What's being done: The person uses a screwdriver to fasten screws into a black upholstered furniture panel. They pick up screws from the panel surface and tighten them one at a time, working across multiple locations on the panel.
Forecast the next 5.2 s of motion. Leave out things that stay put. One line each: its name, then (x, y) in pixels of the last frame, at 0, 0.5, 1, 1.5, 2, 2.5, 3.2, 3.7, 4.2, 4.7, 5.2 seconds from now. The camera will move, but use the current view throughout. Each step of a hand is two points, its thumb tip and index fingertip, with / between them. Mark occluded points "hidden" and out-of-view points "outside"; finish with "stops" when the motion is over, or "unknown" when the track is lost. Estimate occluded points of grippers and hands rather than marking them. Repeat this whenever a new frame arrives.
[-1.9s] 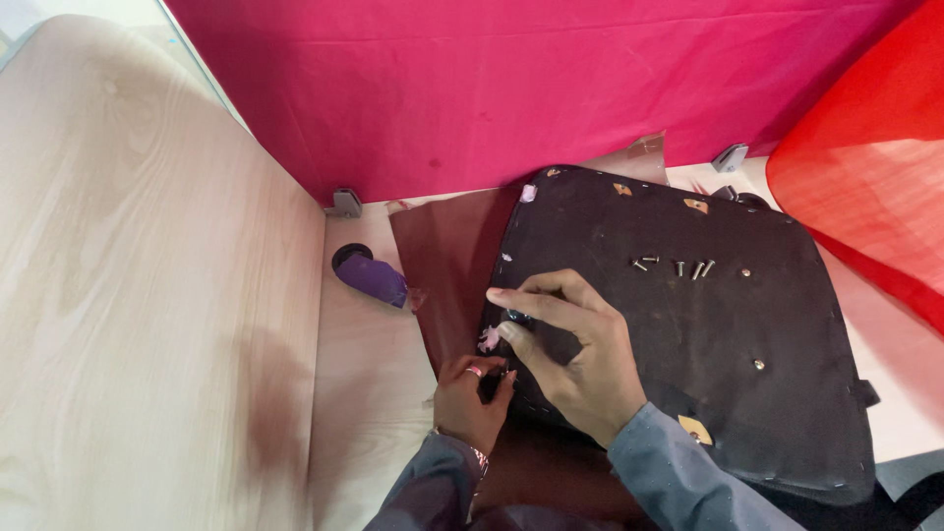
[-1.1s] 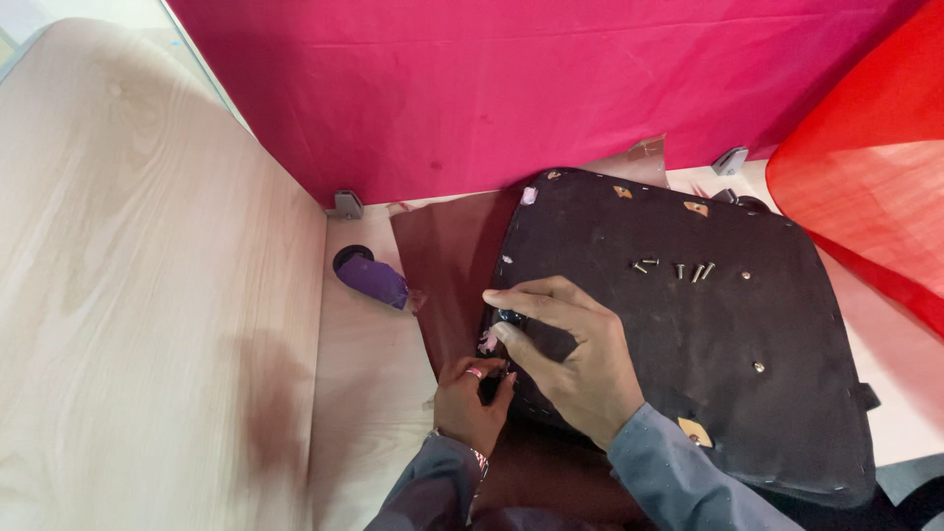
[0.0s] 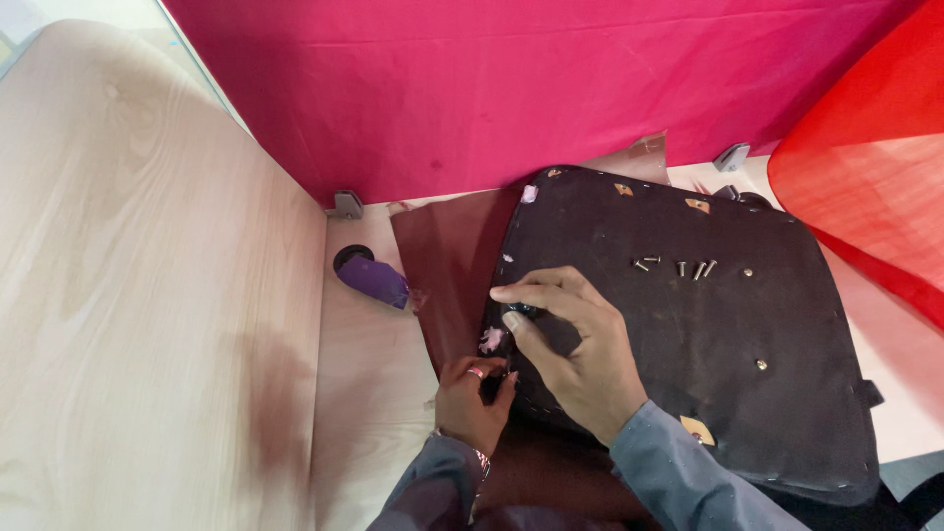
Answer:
dark-handled screwdriver: (516, 316) (515, 316) (524, 314) (507, 319) (507, 319) (520, 313) (511, 323) (506, 320) (507, 317) (501, 324) (496, 329)
right hand: (518, 325)/(500, 294) (511, 327)/(505, 295) (529, 321)/(516, 287) (522, 333)/(498, 292) (516, 329)/(495, 290) (513, 325)/(509, 281) (525, 327)/(495, 293) (502, 333)/(495, 295) (511, 327)/(498, 295) (509, 330)/(493, 299) (490, 348)/(484, 306)

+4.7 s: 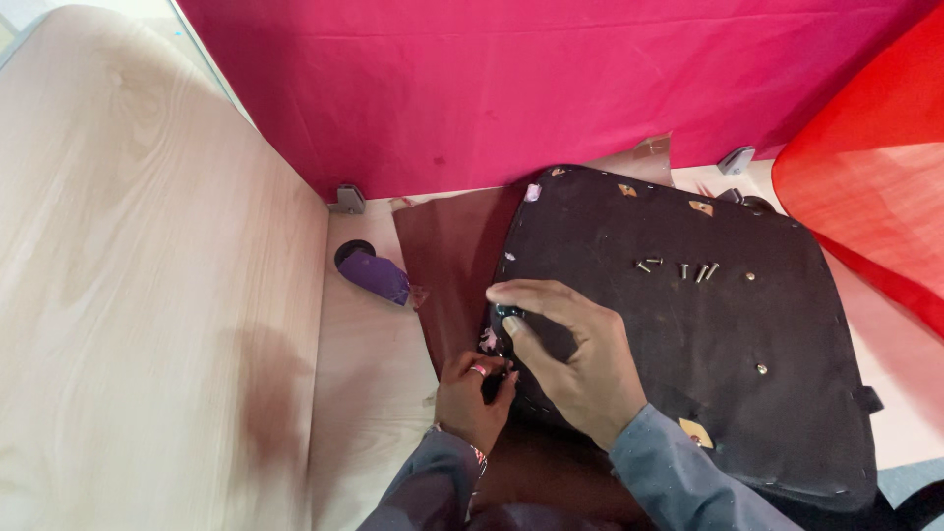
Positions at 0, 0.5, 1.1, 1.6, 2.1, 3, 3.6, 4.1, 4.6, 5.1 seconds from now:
dark-handled screwdriver: (504, 320) (499, 325) (502, 321) (501, 320) (503, 319) (502, 316) (504, 318) (508, 316) (525, 318) (521, 320)
right hand: (513, 327)/(498, 295) (494, 344)/(488, 302) (510, 330)/(491, 290) (494, 331)/(483, 293) (497, 326)/(488, 294) (503, 318)/(502, 291) (500, 323)/(494, 291) (504, 319)/(502, 296) (540, 327)/(519, 291) (530, 320)/(516, 281)

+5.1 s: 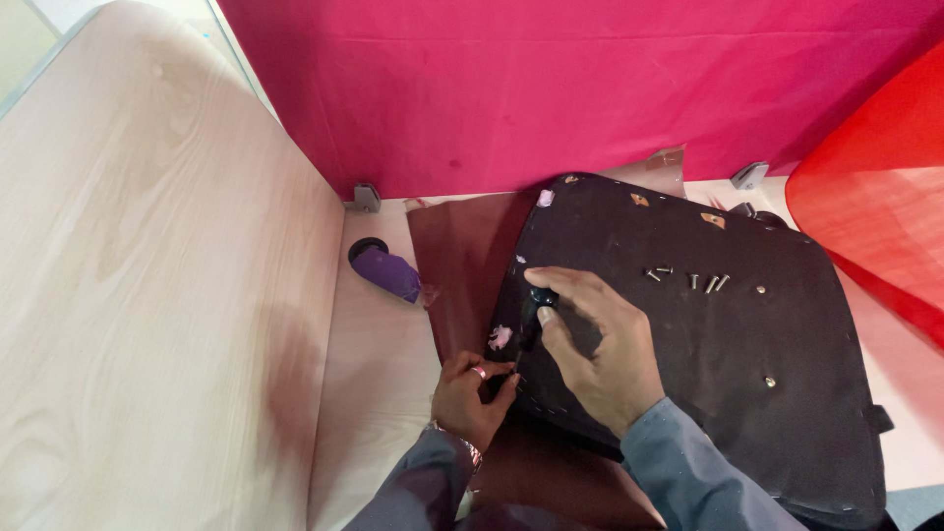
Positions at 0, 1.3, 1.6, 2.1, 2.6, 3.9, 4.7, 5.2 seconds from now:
dark-handled screwdriver: (535, 314) (511, 313) (529, 303) (527, 300) (529, 303) (521, 317) (522, 330) (528, 331)
left hand: (515, 381)/(510, 366) (517, 381)/(511, 367) (517, 381)/(511, 369) (516, 382)/(510, 368) (523, 378)/(508, 370) (535, 354)/(512, 316) (541, 348)/(516, 320) (529, 351)/(522, 310)
right hand: (544, 315)/(532, 277) (515, 317)/(493, 281) (518, 309)/(520, 277) (516, 306)/(515, 272) (512, 309)/(528, 284) (530, 326)/(518, 290) (529, 345)/(525, 302) (539, 341)/(538, 303)

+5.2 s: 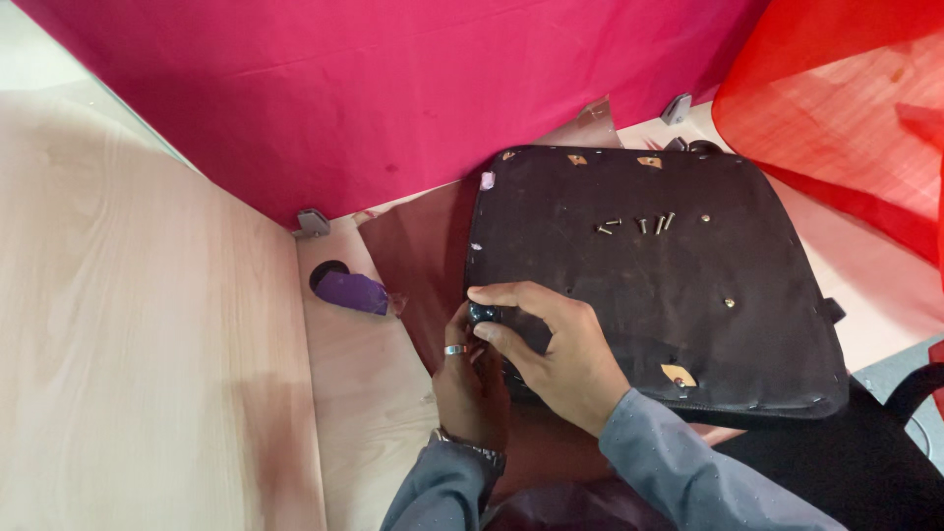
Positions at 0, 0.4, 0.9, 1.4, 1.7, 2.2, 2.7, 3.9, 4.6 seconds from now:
left hand: (487, 339)/(470, 300) (499, 318)/(472, 314) (479, 336)/(463, 317) (489, 335)/(463, 311) (491, 340)/(467, 316) (502, 331)/(482, 321) (495, 337)/(480, 314) (492, 331)/(474, 308) (491, 327)/(468, 297)
right hand: (485, 331)/(476, 295) (481, 336)/(470, 297) (476, 327)/(453, 307) (481, 324)/(460, 303) (492, 324)/(465, 305) (477, 330)/(471, 303) (484, 323)/(465, 306) (485, 309)/(459, 279) (484, 307)/(465, 279)

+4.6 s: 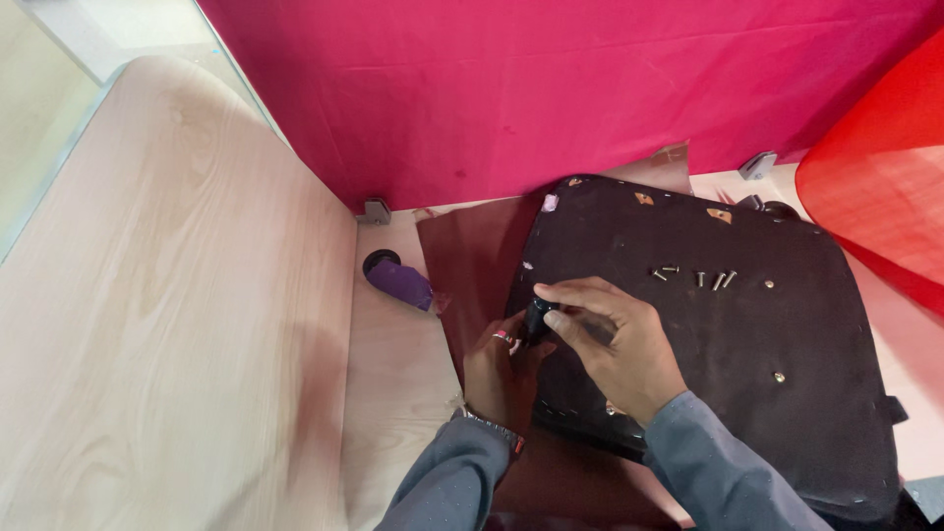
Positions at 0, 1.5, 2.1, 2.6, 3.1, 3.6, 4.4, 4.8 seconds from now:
left hand: (548, 344)/(532, 310) (535, 347)/(529, 310) (542, 350)/(529, 335) (548, 350)/(524, 344) (540, 352)/(526, 321) (549, 346)/(527, 325) (540, 347)/(527, 317) (543, 348)/(531, 336)
right hand: (550, 322)/(536, 292) (547, 327)/(537, 300) (537, 331)/(535, 311) (529, 332)/(531, 313) (534, 330)/(533, 308) (540, 332)/(538, 306) (541, 325)/(541, 303) (535, 327)/(539, 314)

